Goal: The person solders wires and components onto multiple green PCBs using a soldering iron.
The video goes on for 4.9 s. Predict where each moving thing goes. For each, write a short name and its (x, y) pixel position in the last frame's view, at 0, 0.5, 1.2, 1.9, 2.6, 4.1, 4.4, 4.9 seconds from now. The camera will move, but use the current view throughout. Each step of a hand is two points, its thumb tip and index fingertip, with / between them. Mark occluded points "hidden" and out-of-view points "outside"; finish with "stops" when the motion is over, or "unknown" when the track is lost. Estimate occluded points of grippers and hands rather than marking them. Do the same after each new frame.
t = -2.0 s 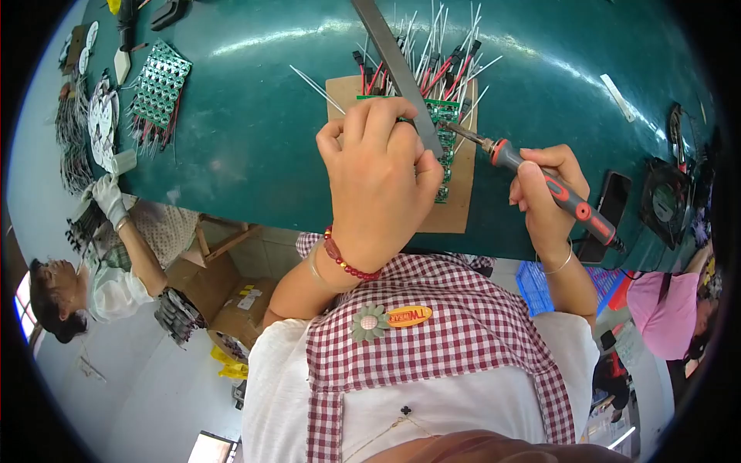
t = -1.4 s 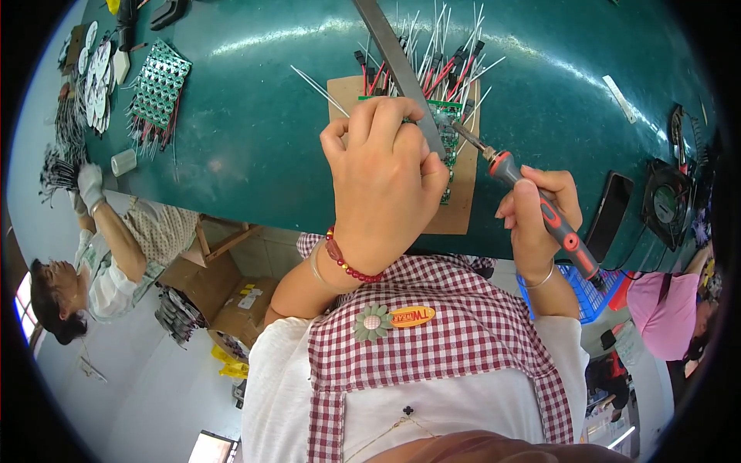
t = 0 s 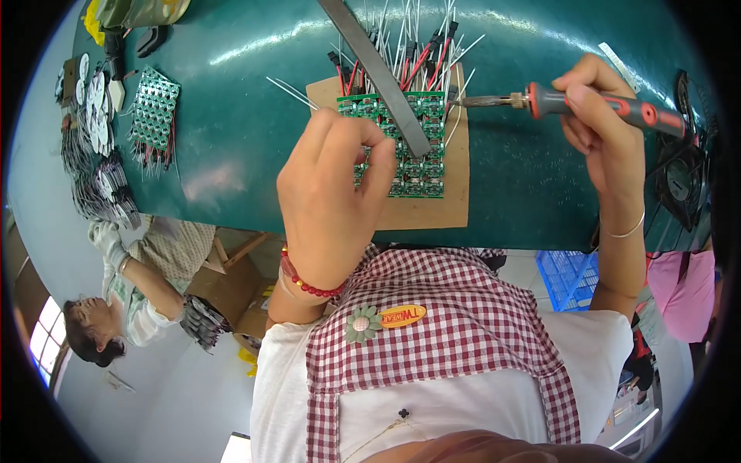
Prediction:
grey and red soldering iron: (575, 105) (541, 191) (538, 189) (535, 198) (537, 200) (554, 202) (531, 208) (475, 207)
thin solder wire: (376, 144) hidden hidden hidden hidden (385, 144) (363, 168) (357, 156)
long flat metal file: (374, 65) (374, 65) (374, 65) (374, 65) (374, 65) (374, 65) (366, 72) (358, 71)
left hand: (382, 142)/(372, 147) (419, 178)/(410, 182) (418, 175)/(417, 181) (410, 162)/(407, 165) (414, 160)/(414, 153) (366, 167)/(355, 166) (347, 172)/(335, 173) (353, 162)/(341, 160)
right hand: (573, 87)/(560, 90) (531, 178)/(532, 172) (526, 174)/(525, 173) (515, 177)/(517, 177) (521, 179)/(521, 178) (555, 197)/(546, 177) (521, 213)/(531, 182) (452, 195)/(463, 180)

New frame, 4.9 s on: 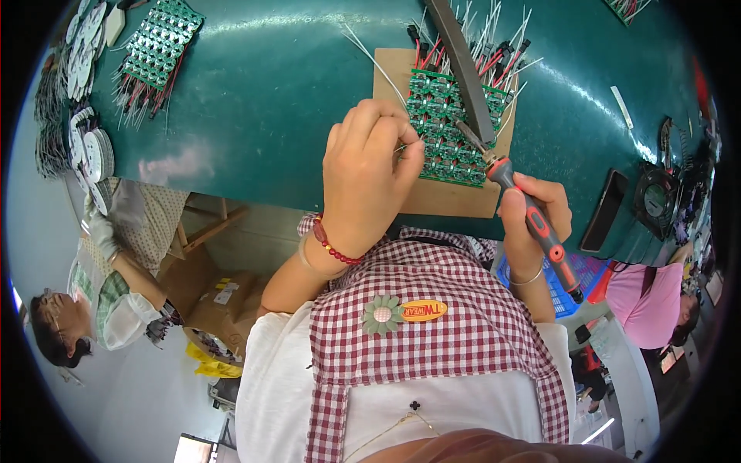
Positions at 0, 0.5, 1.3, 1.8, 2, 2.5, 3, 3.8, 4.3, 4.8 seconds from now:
grey and red soldering iron: (523, 206) (518, 204) (518, 203) (542, 176) (544, 168) (552, 161) (568, 157) (536, 166) (538, 140) (541, 136)
thin solder wire: (419, 140) (424, 135) (425, 136) (426, 136) (427, 133) (430, 134) (417, 131) (414, 131) (420, 125) (420, 124)
left hand: (409, 146)/(404, 140) (423, 142)/(419, 135) unknown
right hand: (502, 193)/(515, 181) (501, 191)/(512, 180) (502, 189)/(513, 181) (522, 169)/(526, 157) (523, 166)/(525, 153) (534, 160)/(533, 148) (549, 156)/(547, 143) (517, 162)/(517, 149) (519, 142)/(515, 131) (525, 134)/(520, 124)

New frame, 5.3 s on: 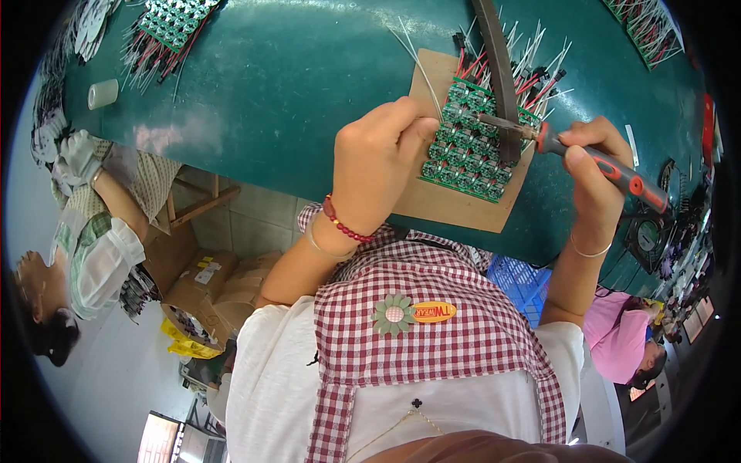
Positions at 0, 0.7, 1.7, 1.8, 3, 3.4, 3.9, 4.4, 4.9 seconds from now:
grey and red soldering iron: (582, 156) (514, 212) (532, 220) (531, 219) (533, 222) (534, 224) (535, 231) (540, 219) (536, 200)
thin solder wire: (439, 118) (433, 119) (429, 116) (430, 117) (453, 126) (469, 136) (477, 135) (457, 116) (460, 108)
left hand: (431, 121)/(418, 126) (429, 122)/(412, 126) (419, 124)/(405, 126) (419, 125)/(405, 126) (444, 126)/(435, 133) (461, 137)/(449, 142) (464, 134)/(458, 138) (449, 116)/(438, 113) (449, 112)/(441, 112)
right hand: (570, 153)/(566, 141) (494, 198)/(508, 186) (515, 209)/(532, 195) (516, 210)/(533, 195) (516, 207)/(530, 195) (527, 207)/(538, 198) (524, 217)/(537, 209) (528, 205)/(543, 194) (523, 181)/(531, 173)

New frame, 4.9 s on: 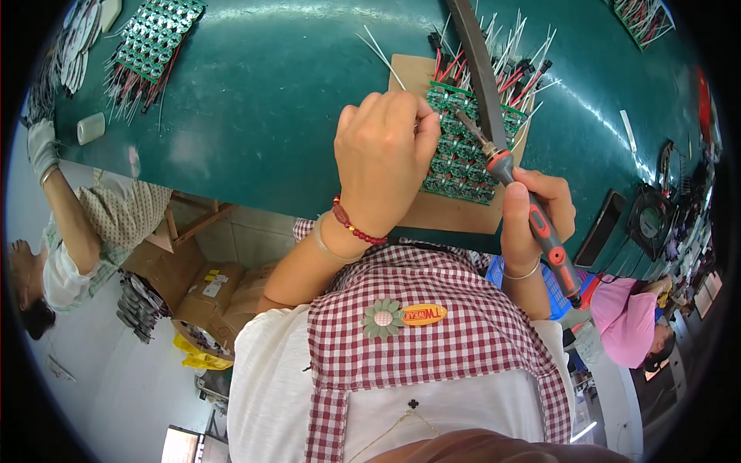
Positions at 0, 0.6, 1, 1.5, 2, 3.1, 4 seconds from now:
grey and red soldering iron: (524, 204) (526, 210) (518, 203) (547, 188) (554, 137) (556, 129) (575, 150)
left hand: (428, 118)/(419, 120) (432, 120)/(420, 125) (435, 114)/(427, 124) (414, 114)/(403, 118) (427, 113)/(413, 119) (426, 106)/(412, 108) (411, 129)/(403, 117)
right hand: (510, 185)/(518, 175) (510, 190)/(522, 181) (501, 187)/(511, 177) (533, 172)/(539, 162) (535, 130)/(532, 122) (533, 124)/(527, 116) (563, 148)/(555, 128)

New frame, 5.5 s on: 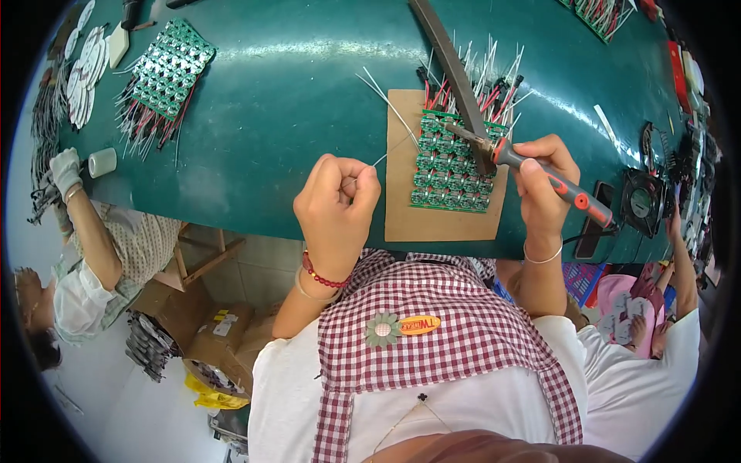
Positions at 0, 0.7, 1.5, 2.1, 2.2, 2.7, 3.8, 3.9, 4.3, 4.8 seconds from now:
grey and red soldering iron: (535, 174) (502, 195) (497, 200) (508, 201) (520, 202) (532, 197) (534, 182) (535, 181) (539, 185) (521, 220)
thin solder wire: (387, 154) (392, 158) (395, 155) (395, 155) (400, 156) (428, 157) (428, 151) (428, 151) (430, 151) (437, 150)
left hand: (366, 169)/(359, 175) (371, 172)/(366, 178) (376, 169)/(369, 175) (377, 167)/(372, 174) (382, 168)/(376, 173) (410, 169)/(402, 175) (409, 160)/(404, 166) (408, 159)/(404, 166) (414, 162)/(404, 168) (421, 160)/(412, 166)
right hand: (523, 164)/(521, 153) (483, 183)/(487, 173) (481, 186)/(485, 175) (492, 187)/(496, 174) (502, 185)/(508, 173) (520, 182)/(522, 174) (520, 174)/(518, 162) (519, 174)/(517, 162) (524, 179)/(525, 167) (507, 204)/(516, 194)

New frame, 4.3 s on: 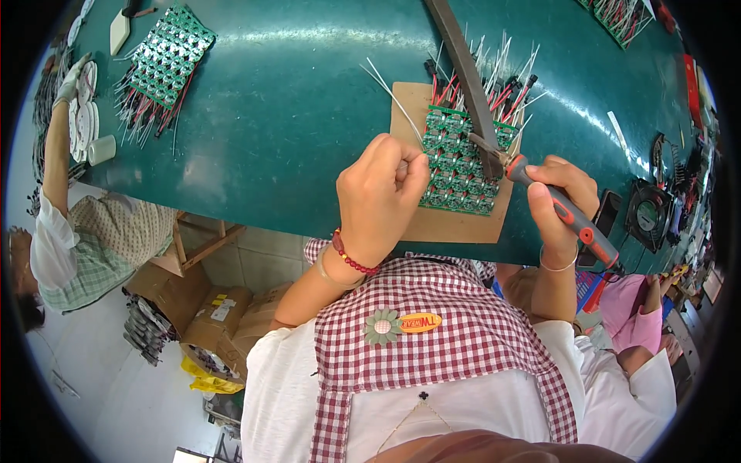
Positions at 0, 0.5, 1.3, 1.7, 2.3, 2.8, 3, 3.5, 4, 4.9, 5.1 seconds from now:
grey and red soldering iron: (548, 194) (526, 230) (520, 227) (523, 227) (541, 229) (513, 252) (501, 252) stops
thin solder wire: (435, 149) (444, 148) (447, 147) (442, 155) (433, 168) (450, 167) (452, 165) (453, 163) (453, 162) (456, 159) hidden
left hand: (419, 160)/(407, 166) (425, 158)/(416, 164) (430, 154)/(421, 159) unknown
right hand: (533, 187)/(535, 174) (513, 211)/(523, 202) (505, 208)/(517, 201) (512, 211)/(521, 204) (521, 232)/(544, 213) (498, 237)/(509, 228) (487, 234)/(495, 228) (491, 238)/(500, 230) (484, 231)/(494, 225) stops

